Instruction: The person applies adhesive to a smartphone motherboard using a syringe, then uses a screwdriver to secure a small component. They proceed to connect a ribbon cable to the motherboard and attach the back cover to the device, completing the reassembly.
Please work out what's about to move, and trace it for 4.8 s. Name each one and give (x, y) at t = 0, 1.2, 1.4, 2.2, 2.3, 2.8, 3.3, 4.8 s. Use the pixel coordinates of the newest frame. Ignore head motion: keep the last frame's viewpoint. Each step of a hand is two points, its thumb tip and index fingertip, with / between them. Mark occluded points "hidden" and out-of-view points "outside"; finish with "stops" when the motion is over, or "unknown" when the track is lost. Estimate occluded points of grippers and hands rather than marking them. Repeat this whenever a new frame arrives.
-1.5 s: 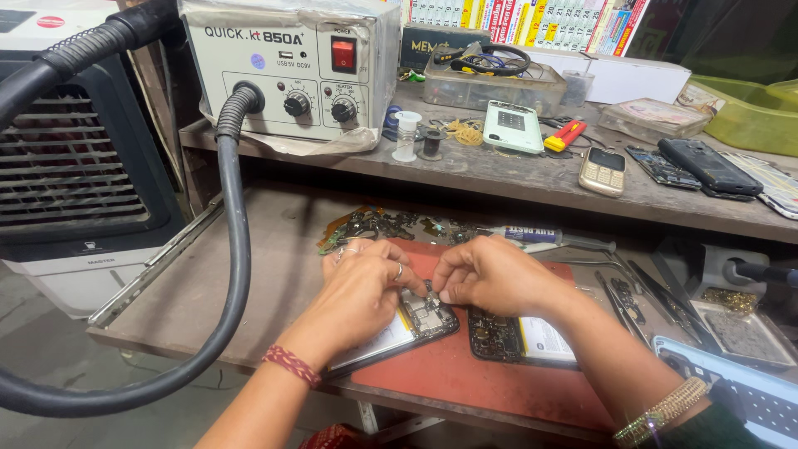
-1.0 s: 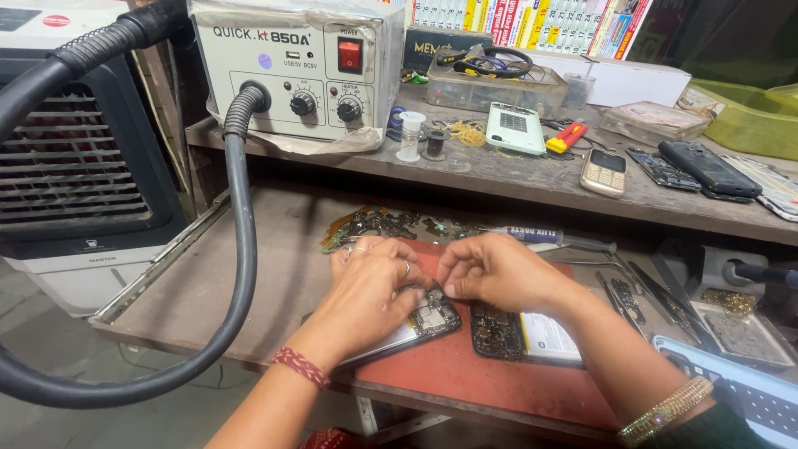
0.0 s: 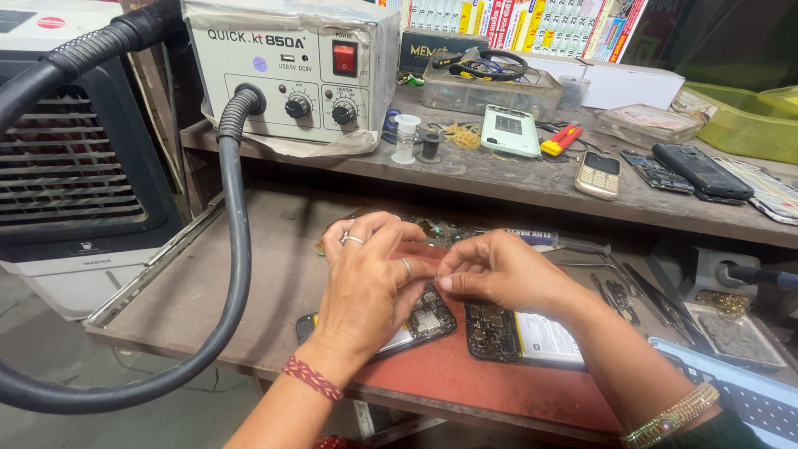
left hand: (425, 286)/(431, 271) (426, 283)/(427, 275) (429, 282)/(425, 280) (429, 294)/(418, 295) (423, 294)/(420, 294) (401, 304)/(426, 301) (393, 305)/(429, 298) (411, 309)/(426, 310)
right hand: (444, 286)/(442, 284) (446, 272)/(446, 283) (446, 273)/(445, 273) (450, 296)/(439, 283) (451, 299)/(440, 286) (452, 303)/(440, 290) (452, 302)/(441, 292) (457, 305)/(444, 303)

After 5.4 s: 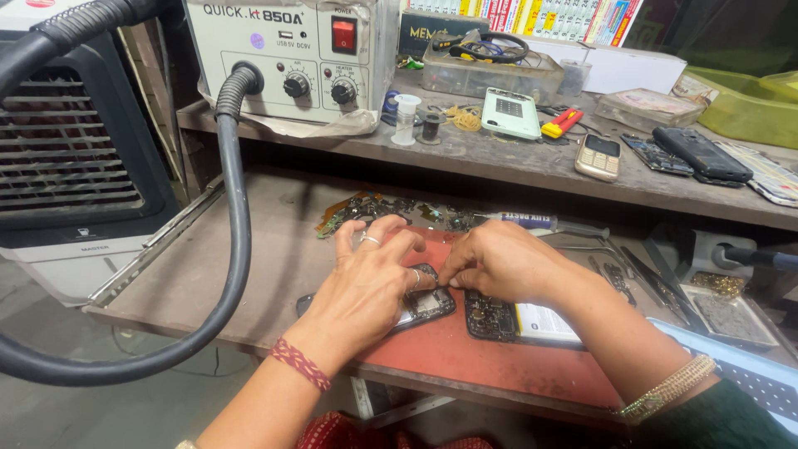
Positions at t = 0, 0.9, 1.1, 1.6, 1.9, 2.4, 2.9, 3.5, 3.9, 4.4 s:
right hand: (458, 287)/(446, 280) (455, 272)/(448, 266) (445, 276)/(450, 273) (450, 285)/(448, 275) (450, 285)/(448, 275) (446, 284)/(451, 275) (449, 285)/(447, 273) (440, 280)/(446, 270) (445, 277)/(451, 268) (445, 286)/(449, 275)

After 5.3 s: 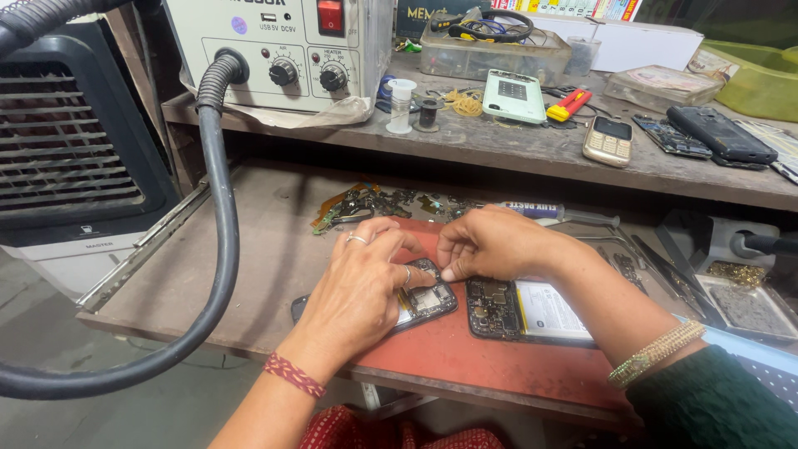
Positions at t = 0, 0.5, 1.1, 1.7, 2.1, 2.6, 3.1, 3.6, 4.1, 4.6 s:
opened smartphone with silver shields and white battery: (374, 306) (373, 305) (375, 307) (375, 306) (374, 306) (371, 309) (372, 309) (359, 296) stops
left hand: (388, 290)/(429, 281) (388, 292)/(433, 278) (395, 292)/(430, 281) (395, 290)/(428, 284) (394, 290)/(429, 283) (422, 303)/(417, 253) (417, 323)/(418, 240) (403, 298)/(389, 224) (414, 301)/(420, 268) (418, 284)/(409, 280)

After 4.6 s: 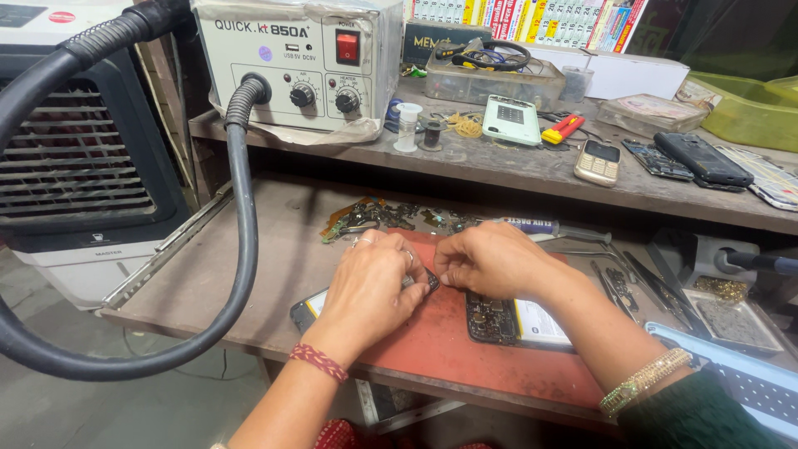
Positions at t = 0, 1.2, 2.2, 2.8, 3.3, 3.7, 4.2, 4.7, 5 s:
opened smartphone with silver shields and white battery: (365, 301) (365, 301) (366, 303) (386, 307) (396, 311) (379, 305) stops
light blue phone back cover: (733, 378) (733, 378) (733, 378) (733, 378) (733, 378) (733, 378) (733, 378) (733, 378) (747, 387)
left hand: (422, 290)/(414, 287) (418, 276)/(412, 273) (407, 317)/(401, 259) (420, 293)/(392, 248) (440, 286)/(416, 233) (511, 272)/(506, 244) (529, 274)/(526, 268) (528, 281)/(532, 275) (533, 285)/(535, 279)
right hand: (450, 281)/(449, 275) (447, 278)/(444, 273) (445, 273)/(438, 265) (471, 277)/(460, 265) (505, 281)/(489, 266) (604, 302)/(590, 295) (663, 329)/(622, 321) (660, 325)/(648, 316) (661, 318)/(642, 315)

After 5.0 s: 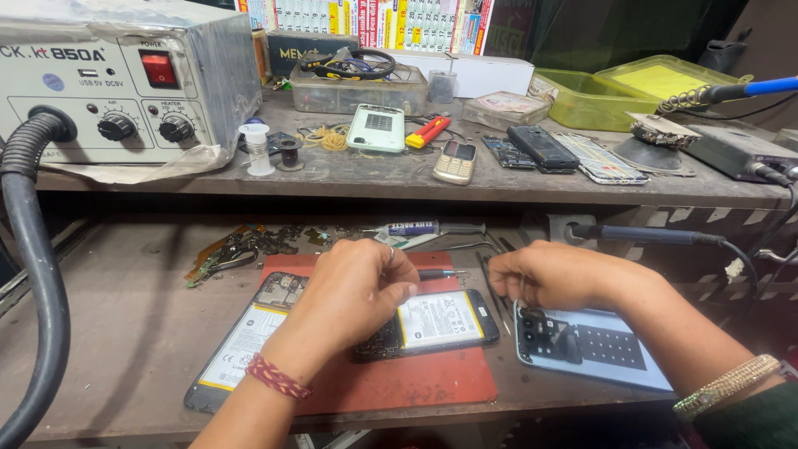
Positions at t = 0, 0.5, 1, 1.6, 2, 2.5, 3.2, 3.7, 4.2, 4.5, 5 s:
light blue phone back cover: (591, 345) (588, 338) (590, 332) (596, 334) (599, 325) (593, 298) (539, 297) (465, 279) (419, 269) (411, 263) (414, 295)
black plastic motherboard cover: (547, 338) (547, 338) (547, 338) (550, 322) (555, 334) (553, 356) (548, 370) stops
left hand: (405, 289)/(408, 282) (429, 296)/(427, 288) (515, 326)/(521, 301) (510, 302)/(523, 296) (518, 324)/(521, 321) (519, 365)/(523, 345) (472, 251)/(443, 224) (398, 234)/(404, 230) (350, 241)/(360, 228) (327, 244)/(337, 227) (351, 284)/(355, 265)
right hand: (528, 295)/(513, 295) (509, 294)/(497, 289) (520, 283)/(499, 274) (526, 272)/(508, 263) (534, 278)/(513, 266) (535, 276)/(517, 261) (493, 214)/(479, 209) (410, 232)/(407, 214) (425, 300)/(390, 238) (432, 312)/(386, 217) (446, 335)/(395, 259)

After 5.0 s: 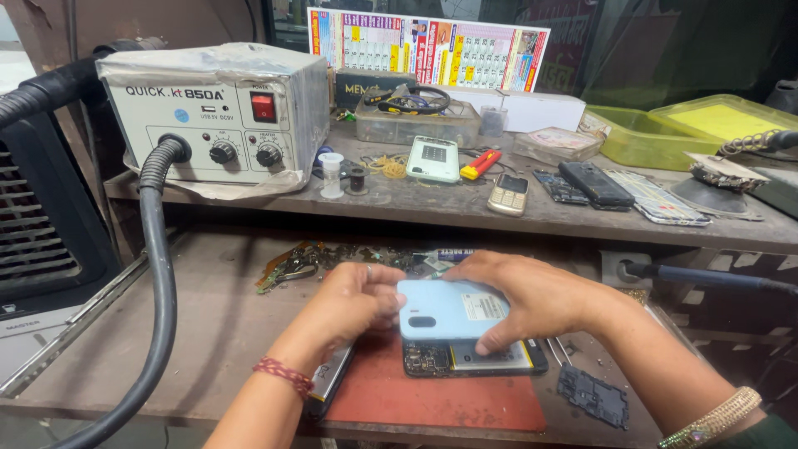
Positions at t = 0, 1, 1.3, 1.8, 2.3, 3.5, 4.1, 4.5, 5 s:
opened smartphone with silver shields and white battery: (327, 357) (327, 357) (327, 357) (321, 353) (327, 353) (305, 355) (315, 367) (315, 367) (321, 369)
light blue phone back cover: (465, 311) (482, 288) (459, 287) (438, 285) (430, 288) (420, 293) (384, 297) (386, 292) (398, 292)
left hand: (401, 298)/(404, 282) (397, 274)/(404, 257) (372, 257)/(362, 264) (335, 303)/(339, 277) (374, 338)/(359, 285) (332, 305)/(288, 268) (275, 287)/(281, 290) (265, 351)/(316, 304) (310, 346)/(350, 332)
right hand: (490, 353)/(444, 279) (491, 332)/(460, 252) (468, 330)/(437, 251) (432, 325)/(417, 251) (425, 329)/(412, 254) (414, 336)/(402, 258) (386, 337)/(369, 261) (380, 331)/(370, 258) (390, 326)/(386, 260)

